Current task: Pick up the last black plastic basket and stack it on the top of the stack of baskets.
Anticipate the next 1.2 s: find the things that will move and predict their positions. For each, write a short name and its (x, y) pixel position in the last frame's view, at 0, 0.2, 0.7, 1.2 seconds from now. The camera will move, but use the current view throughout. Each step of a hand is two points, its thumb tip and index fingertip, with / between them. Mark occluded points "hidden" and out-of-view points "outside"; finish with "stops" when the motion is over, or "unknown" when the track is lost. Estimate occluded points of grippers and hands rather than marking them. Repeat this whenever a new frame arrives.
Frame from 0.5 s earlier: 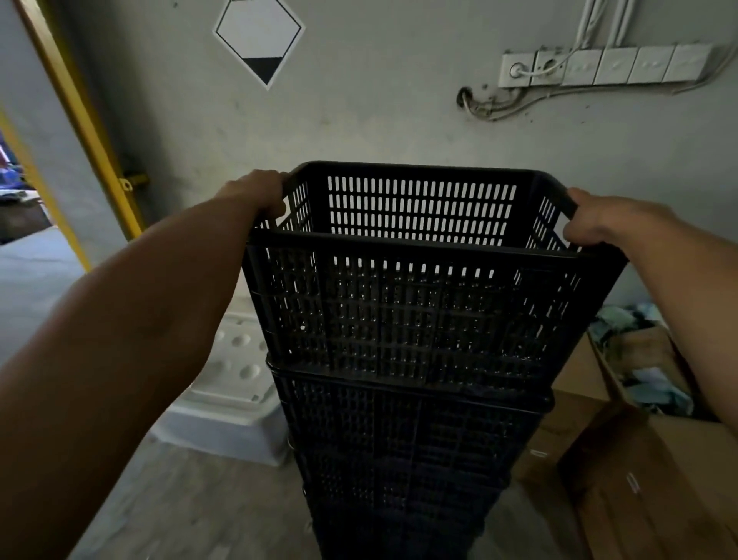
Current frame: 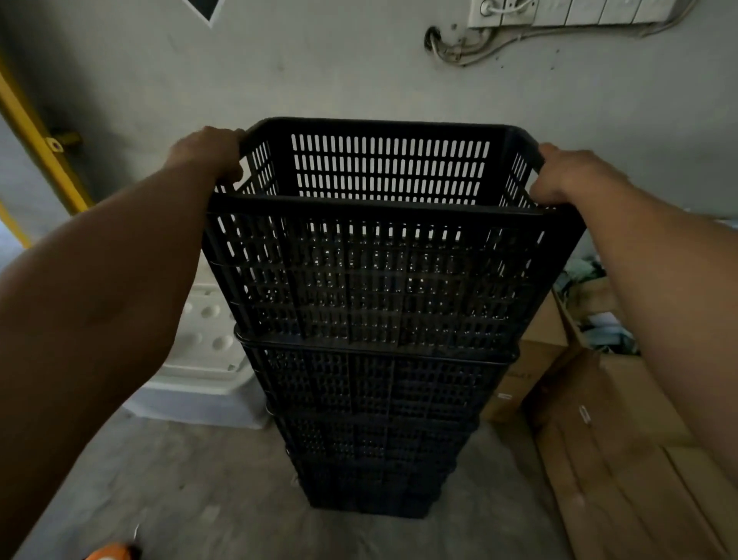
left hand: (229, 173)/(239, 145) (227, 170)/(234, 145) (264, 146)/(227, 101) (251, 118)/(205, 79)
right hand: (534, 195)/(544, 154) (537, 195)/(542, 149) (529, 154)/(547, 138) (516, 134)/(553, 94)

